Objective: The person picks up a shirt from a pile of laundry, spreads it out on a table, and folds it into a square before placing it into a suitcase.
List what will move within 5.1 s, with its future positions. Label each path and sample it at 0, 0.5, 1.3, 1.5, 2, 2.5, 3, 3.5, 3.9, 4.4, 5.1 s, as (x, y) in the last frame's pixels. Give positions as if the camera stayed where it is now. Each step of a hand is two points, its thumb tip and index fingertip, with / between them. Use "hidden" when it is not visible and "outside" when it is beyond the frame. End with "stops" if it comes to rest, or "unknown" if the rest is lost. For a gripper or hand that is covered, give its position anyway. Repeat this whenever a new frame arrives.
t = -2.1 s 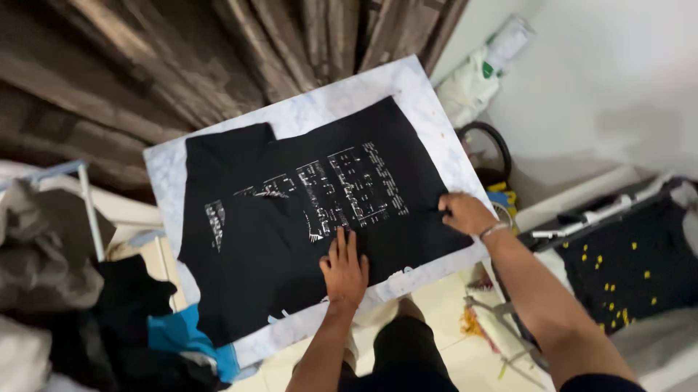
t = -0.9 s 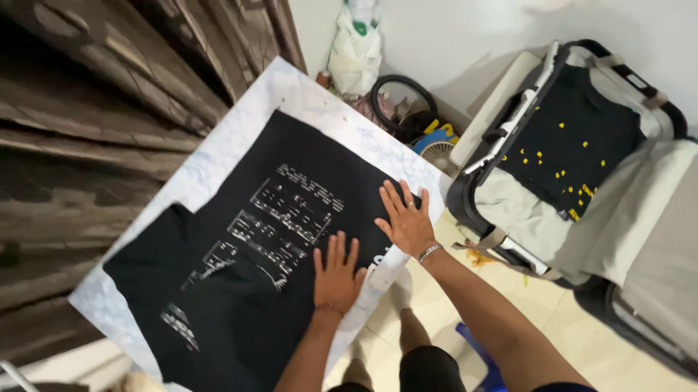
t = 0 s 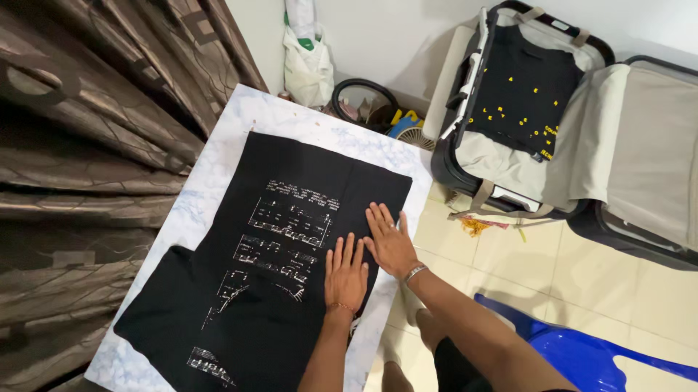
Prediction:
black T-shirt with white sheet-music print: (270, 265) (272, 259) (276, 271) (278, 290) (291, 298) (294, 300) (274, 316) (260, 313) (270, 304) (281, 282) (274, 291)
left hand: (366, 265)/(360, 240) (377, 265)/(362, 234) (378, 275)/(363, 243) (381, 287)/(365, 259) (361, 357)/(331, 354) outside outside outside outside (249, 338)/(225, 331) outside
right hand: (366, 237)/(373, 205) (372, 207)/(387, 177) (368, 233)/(372, 203) (372, 254)/(367, 226) (372, 310)/(349, 289) (344, 353)/(320, 344) (255, 363)/(232, 365) outside (246, 309)/(229, 304) (271, 289)/(263, 282) (297, 365)/(266, 372)

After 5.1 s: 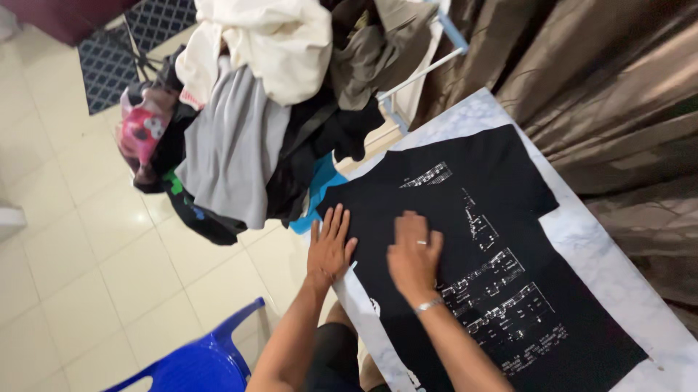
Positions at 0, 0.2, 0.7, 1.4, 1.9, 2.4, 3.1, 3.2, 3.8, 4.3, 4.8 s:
black T-shirt with white sheet-music print: (469, 267) (471, 266) (467, 266) (464, 269) (472, 261) (467, 264) (465, 264) (465, 266) (465, 262) (457, 247) (464, 247)
left hand: (355, 241)/(347, 211) (352, 234)/(348, 206) (351, 238)/(338, 212) (456, 211)/(440, 208) (449, 192)/(440, 182) (356, 210)/(354, 204) (345, 216)/(342, 210) (345, 218)/(342, 209) (391, 216)/(391, 186) (388, 223)/(398, 198) (376, 202)/(378, 173)
right hand: (391, 250)/(401, 221) (360, 261)/(360, 234) (379, 311)/(379, 281) (458, 255)/(477, 246) (455, 264)/(460, 261) (394, 284)/(388, 277) (394, 294)/(382, 284) (393, 293)/(383, 283) (383, 272)/(395, 239) (373, 265)/(382, 236) (373, 264)/(372, 236)

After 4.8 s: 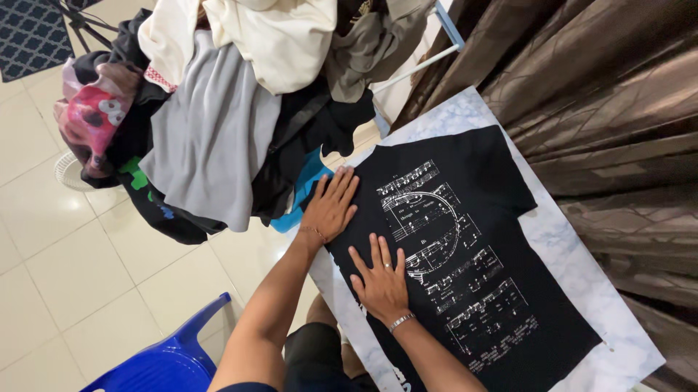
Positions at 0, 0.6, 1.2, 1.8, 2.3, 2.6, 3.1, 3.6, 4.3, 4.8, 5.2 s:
black T-shirt with white sheet-music print: (447, 257) (448, 259) (445, 257) (450, 260) (451, 258) (451, 267) (441, 295) (463, 286) (447, 288) (443, 283) (449, 284)
left hand: (355, 209)/(358, 179) (373, 225)/(379, 198) (401, 215)/(392, 169) (368, 223)/(381, 199) (372, 221)/(379, 191) (355, 234)/(358, 207) (357, 287)/(351, 246) (385, 288)/(397, 259) (354, 303)/(372, 274) (340, 279)/(359, 257) (319, 223)/(324, 191)
right hand: (353, 276)/(352, 247) (351, 279)/(355, 249) (352, 277)/(355, 245) (357, 270)/(367, 240) (373, 287)/(393, 254) (368, 304)/(387, 273) (360, 339)/(388, 310) outside outside (329, 295)/(359, 282) (321, 288)/(353, 275)

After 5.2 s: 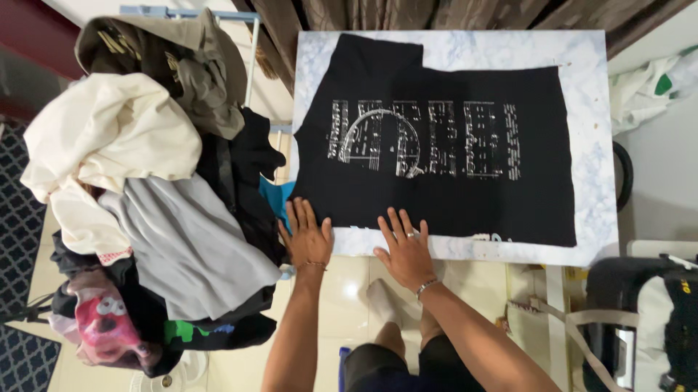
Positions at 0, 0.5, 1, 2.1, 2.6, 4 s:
left hand: (326, 221)/(304, 201) (330, 189)/(310, 167) (418, 203)/(402, 173) (386, 191)/(368, 167) (334, 131)/(316, 112) (317, 69)/(314, 67)
right hand: (376, 249)/(381, 219) (379, 251)/(385, 220) (442, 213)/(455, 184) (527, 199)/(542, 176) (523, 142)/(525, 131) (510, 69)/(513, 66)

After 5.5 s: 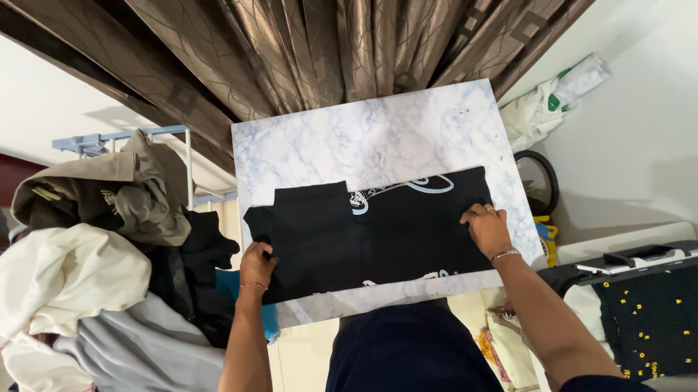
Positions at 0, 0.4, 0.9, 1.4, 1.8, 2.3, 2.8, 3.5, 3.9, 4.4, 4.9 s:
black T-shirt with white sheet-music print: (371, 237) (377, 237) (374, 234) (383, 235) (385, 234) (382, 236) (374, 233) (352, 226) (352, 225) (348, 225) (343, 226)
left hand: (275, 259)/(269, 250) (357, 249)/(364, 225) (377, 250)/(373, 225) (402, 238)/(392, 218) (397, 205)/(378, 184) (329, 266)/(318, 255) (268, 220)/(250, 207) (243, 197)/(241, 196) (260, 205)/(253, 202) (259, 200)/(258, 203) (275, 217)/(271, 201)
right hand: (470, 225)/(463, 224) (397, 241)/(391, 219) (463, 211)/(485, 191) (435, 211)/(439, 186) (461, 205)/(470, 179) (423, 196)/(421, 175) (334, 224)/(318, 208) (322, 220)/(311, 205) (276, 206)/(273, 201) (273, 206)/(279, 201) (295, 205)/(288, 195)

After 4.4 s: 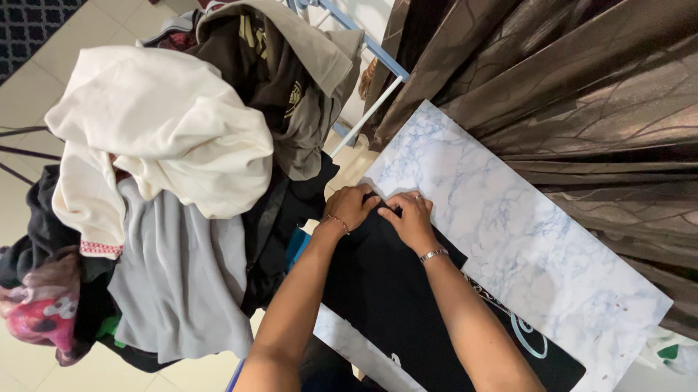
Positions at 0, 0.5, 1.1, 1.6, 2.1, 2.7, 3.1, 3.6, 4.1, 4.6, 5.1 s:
black T-shirt with white sheet-music print: (431, 307) (426, 303) (431, 307) (441, 354) (438, 345) (437, 321) (432, 320) (430, 319) (437, 317) (432, 313) (439, 318)
left hand: (378, 198)/(371, 194) (373, 222)/(383, 205) (412, 215)/(427, 198) (379, 301)/(389, 290) (322, 338)/(326, 335) (389, 232)/(377, 223) (394, 219)/(384, 215) (407, 256)/(412, 235) (377, 213)/(388, 192) (376, 196)/(370, 189) (432, 233)/(433, 226)
right hand: (380, 210)/(387, 209) (400, 233)/(404, 217) (448, 256)/(457, 239) (437, 310)/(442, 302) (395, 373)/(389, 365) (436, 278)/(439, 264) (438, 275)/(445, 264) (417, 282)/(425, 259) (437, 282)/(443, 263) (473, 282)/(476, 281) (516, 327)/(523, 317)

